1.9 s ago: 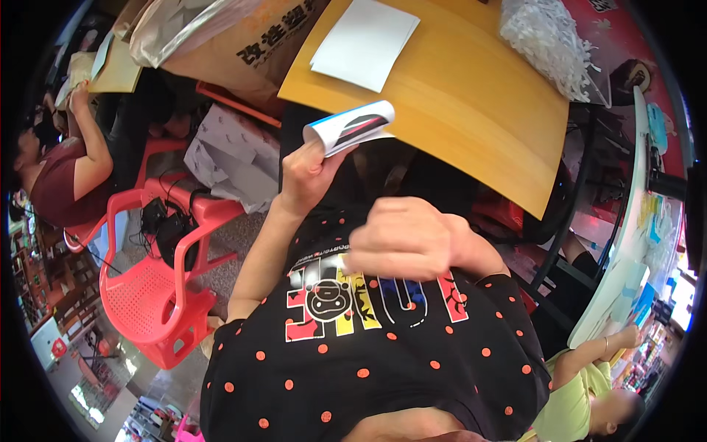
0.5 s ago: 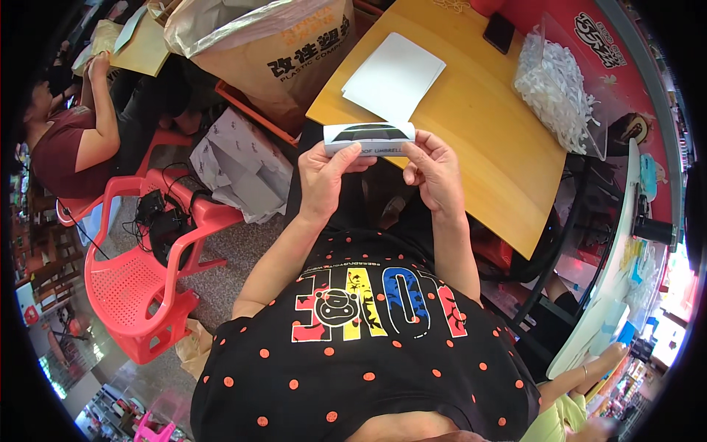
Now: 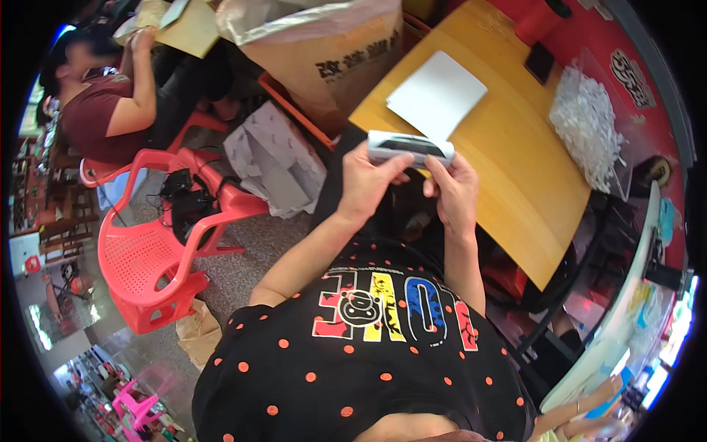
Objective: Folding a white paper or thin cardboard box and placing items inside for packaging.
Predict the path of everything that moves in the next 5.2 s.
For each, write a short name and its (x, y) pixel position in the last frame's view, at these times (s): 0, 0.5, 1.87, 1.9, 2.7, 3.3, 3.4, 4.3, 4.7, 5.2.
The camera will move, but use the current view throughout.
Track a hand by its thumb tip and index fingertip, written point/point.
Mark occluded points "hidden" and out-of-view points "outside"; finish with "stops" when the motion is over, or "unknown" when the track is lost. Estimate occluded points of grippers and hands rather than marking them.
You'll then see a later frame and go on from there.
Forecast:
white umbrella-print paper sleeve: (411, 149) (410, 166) hidden hidden hidden hidden hidden hidden hidden hidden
white umbrella-print paper sleeve: (439, 95) (439, 95) (442, 93) (444, 93) (413, 187) (423, 169) (415, 173) (413, 176) (411, 177) (407, 179)
left hand: (409, 155)/(403, 146) (377, 159)/(384, 165) (373, 185)/(354, 153) (374, 182)/(357, 154) (392, 197)/(412, 185) (367, 173)/(374, 165) (380, 181)/(391, 180) (394, 185)/(401, 185) (389, 184)/(398, 185) (386, 182)/(397, 181)
right hand: (429, 159)/(427, 155) (448, 169)/(432, 175) (441, 143)/(439, 131) (441, 144)/(439, 132) (456, 190)/(452, 192) (458, 177)/(456, 175) (450, 182)/(450, 178) (443, 179)/(448, 183) (441, 183)/(448, 186) (434, 187)/(431, 177)

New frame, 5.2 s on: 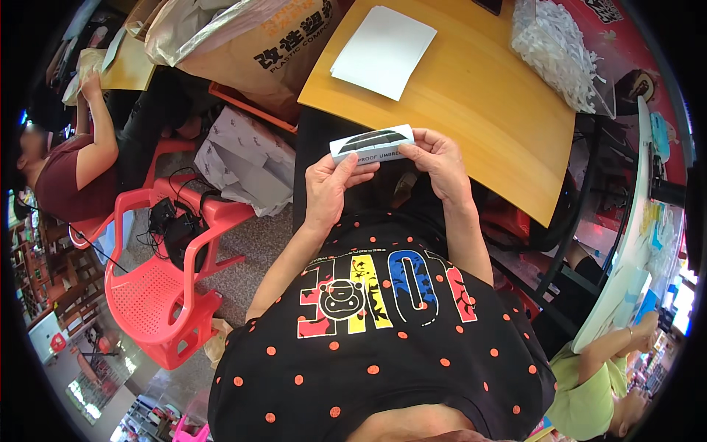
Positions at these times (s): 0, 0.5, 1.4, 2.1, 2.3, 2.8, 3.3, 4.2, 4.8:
white umbrella-print paper sleeve: (372, 145) (377, 141) (375, 126) (373, 127) (372, 127) (372, 128) (372, 124) (375, 125) (376, 135)
left hand: (351, 154)/(364, 149) (363, 156)/(369, 145) (365, 147)/(370, 135) (369, 147)/(371, 136) (368, 146)/(370, 135) (368, 147)/(371, 135) (369, 144)/(370, 132) (363, 149)/(364, 137) (361, 160)/(364, 143)
right hand: (404, 145)/(399, 136) (403, 141)/(400, 138) (413, 149)/(419, 144) (413, 147)/(417, 140) (414, 146)/(419, 140) (414, 144)/(421, 143) (417, 135)/(419, 130) (423, 136)/(420, 133) (420, 143)/(424, 147)

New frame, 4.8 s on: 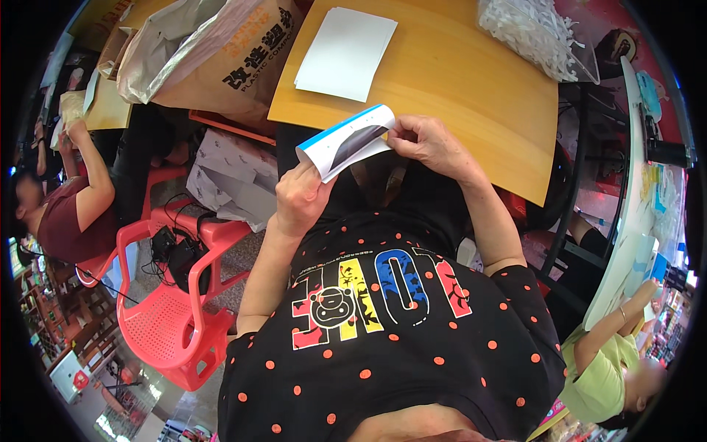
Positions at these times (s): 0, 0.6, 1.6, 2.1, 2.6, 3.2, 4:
white umbrella-print paper sleeve: (346, 141) (345, 141) (328, 128) (338, 127) (338, 134) (351, 134) (310, 123)
left hand: (335, 169)/(334, 152) (338, 166)/(336, 154) (307, 142)/(314, 134) (314, 136)/(326, 130) (318, 143)/(327, 137) (353, 142)/(346, 137) (279, 145)/(280, 154)
right hand: (392, 141)/(398, 145) (393, 138)/(396, 140) (480, 44)/(478, 41) (385, 120)/(388, 119) (375, 127)/(373, 121) (367, 136)/(368, 129) (397, 128)/(386, 138)

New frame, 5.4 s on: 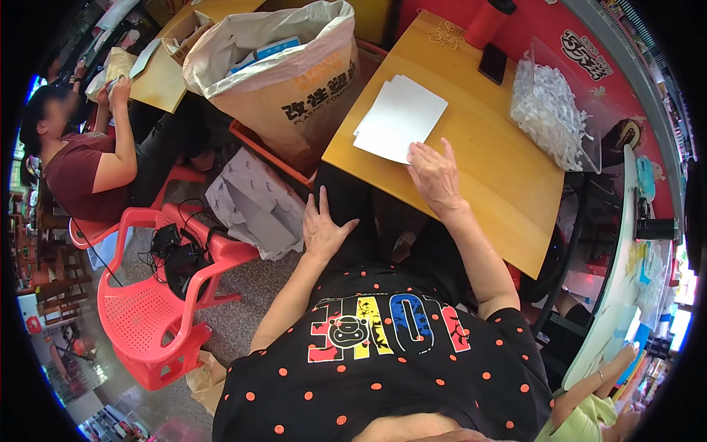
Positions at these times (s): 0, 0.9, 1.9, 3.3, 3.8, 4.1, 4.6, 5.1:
white umbrella-print paper sleeve: (404, 117) (416, 249) (499, 231) (409, 172) (416, 175) (417, 178) (418, 181) (411, 177)
left hand: (355, 222)/(320, 187) (382, 239)/(400, 227) (467, 237)/(470, 235) (387, 177)/(399, 176) (393, 178)/(404, 177) (396, 183)/(405, 181) (408, 190)/(412, 183) (403, 194)/(404, 181)
right hand: (415, 162)/(413, 158) (453, 256)/(449, 257) (512, 239)/(514, 236) (440, 174)/(440, 172) (441, 176)/(436, 173) (439, 180)/(433, 178) (442, 186)/(439, 179) (440, 196)/(445, 189)

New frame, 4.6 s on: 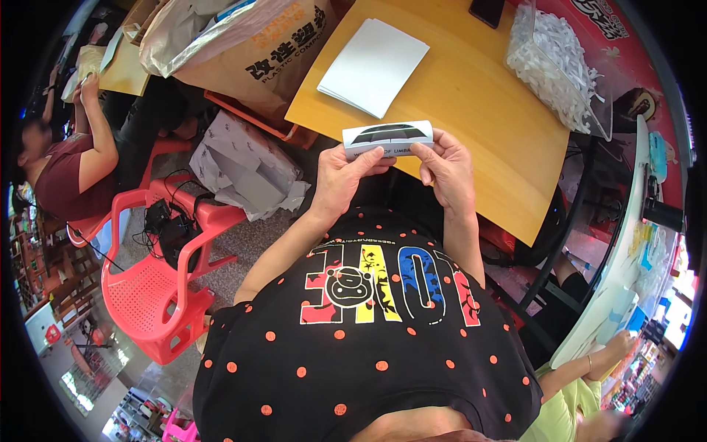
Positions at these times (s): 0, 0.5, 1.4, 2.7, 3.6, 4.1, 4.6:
white umbrella-print paper sleeve: (388, 140) (377, 136) (380, 118) (378, 124) (378, 140) (378, 144) (377, 139)
thin white adhesive backing strip: hidden hidden hidden hidden hidden (418, 148) (403, 146)
left hand: (377, 149)/(385, 140) (373, 154)/(374, 139) (376, 138)/(378, 123) (377, 142)/(376, 126) (373, 159)/(372, 144) (373, 164)/(372, 150) (372, 157)/(372, 142)
right hand: (419, 143)/(417, 135) (418, 155)/(423, 148) (420, 137)/(425, 134) (416, 136)/(420, 130) (417, 150)/(417, 152) (428, 151)/(426, 159) (413, 152)/(418, 151)

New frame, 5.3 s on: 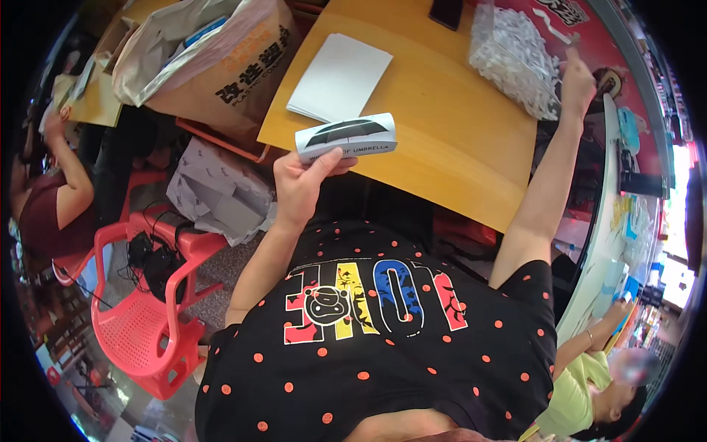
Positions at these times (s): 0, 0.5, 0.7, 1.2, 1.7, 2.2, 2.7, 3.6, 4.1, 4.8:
white umbrella-print paper sleeve: (346, 138) (337, 132) (342, 136) (344, 141) (351, 137) (326, 148) hidden hidden hidden hidden
white umbrella-print paper sleeve: (340, 77) (340, 77) (340, 77) (340, 77) (340, 77) (340, 77) (340, 77) (336, 84) (332, 152) (354, 147)
left hand: (335, 151)/(341, 140) (322, 139)/(332, 133) (328, 143)/(337, 137) (333, 148)/(341, 142) (337, 143)/(342, 140) (283, 150)/(289, 155) (164, 80)/(157, 77) (288, 153)/(296, 148) (310, 152)/(316, 135) (295, 174)/(297, 158)
right hand: (569, 53)/(570, 55) (384, 136)/(390, 131) (386, 133)/(392, 133) (371, 142)/(368, 136) (374, 138)/(372, 135) (382, 139)/(369, 144) (379, 138)/(370, 133) (355, 132)/(351, 122) (385, 176)/(380, 174) (395, 143)/(393, 139)

